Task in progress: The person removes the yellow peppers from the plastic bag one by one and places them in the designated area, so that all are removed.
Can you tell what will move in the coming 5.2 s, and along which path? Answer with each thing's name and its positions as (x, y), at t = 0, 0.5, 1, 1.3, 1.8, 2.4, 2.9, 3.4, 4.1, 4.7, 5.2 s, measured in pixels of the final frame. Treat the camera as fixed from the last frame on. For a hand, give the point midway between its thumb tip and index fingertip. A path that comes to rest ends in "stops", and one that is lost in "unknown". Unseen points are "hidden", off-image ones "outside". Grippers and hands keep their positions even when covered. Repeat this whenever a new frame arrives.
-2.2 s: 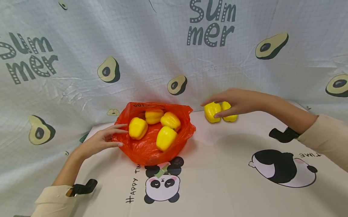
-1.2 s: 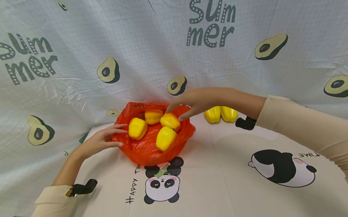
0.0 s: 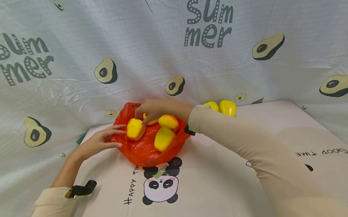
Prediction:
yellow bell pepper: (136, 129) (136, 129) (136, 129) (134, 129) (134, 128) (139, 119) (143, 115) (148, 114) (164, 116) (176, 116) (182, 114)
right hand: (138, 124) (134, 123) (131, 124) (129, 126) (128, 128) (134, 119) (139, 115) (144, 114) (160, 117) (171, 117) (176, 115)

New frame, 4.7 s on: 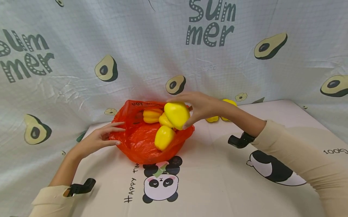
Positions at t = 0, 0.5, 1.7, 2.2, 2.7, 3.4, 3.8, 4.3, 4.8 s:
yellow bell pepper: (177, 115) (183, 113) (197, 111) (207, 105) (216, 101) (225, 102) (229, 100) (234, 100) (237, 101)
right hand: (172, 116) (177, 114) (193, 113) (202, 105) (212, 101) (222, 102) (226, 101) (230, 100) (233, 102)

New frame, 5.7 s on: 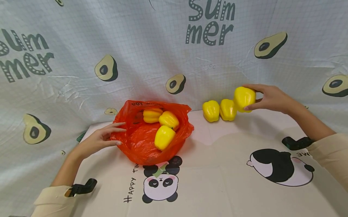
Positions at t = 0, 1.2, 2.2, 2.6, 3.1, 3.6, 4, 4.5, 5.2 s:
yellow bell pepper: (245, 99) (248, 106) (248, 107) (247, 110) stops
right hand: (241, 98) (244, 104) (246, 106) (245, 107) (245, 109) (245, 110) (244, 101) (225, 100) (198, 116)

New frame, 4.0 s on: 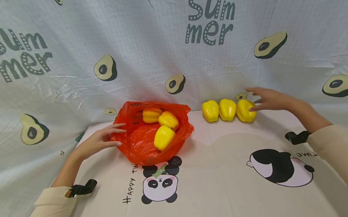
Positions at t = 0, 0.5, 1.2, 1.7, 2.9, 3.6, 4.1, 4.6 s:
yellow bell pepper: (164, 138) (164, 138) (164, 138) (164, 138) (164, 138) (158, 139) (159, 143) (156, 140)
right hand: (244, 101) (225, 100) (198, 116) (177, 124) (156, 133) (149, 135) (151, 139) (147, 143)

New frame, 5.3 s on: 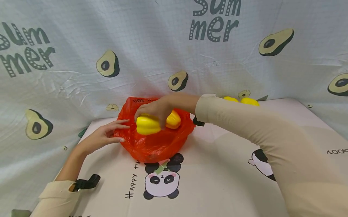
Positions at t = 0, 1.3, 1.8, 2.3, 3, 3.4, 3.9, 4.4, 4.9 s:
yellow bell pepper: (148, 125) (170, 107) (180, 106) (185, 106) (198, 107) (203, 108) (208, 107) (211, 107) (213, 107)
right hand: (146, 126) (164, 110) (175, 108) (181, 107) (194, 108) (199, 108) (204, 107) (207, 107) (209, 107)

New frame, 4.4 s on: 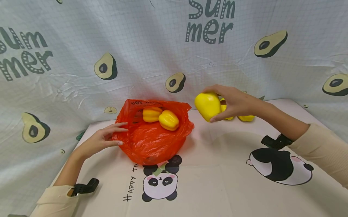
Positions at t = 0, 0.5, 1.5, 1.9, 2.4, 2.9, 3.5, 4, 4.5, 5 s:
yellow bell pepper: (208, 107) (210, 107) (213, 119) (213, 124) (215, 128) (216, 129) (216, 128) (215, 127) stops
right hand: (204, 107) (206, 107) (210, 120) (210, 124) (212, 128) (212, 128) (211, 127) (211, 126) stops

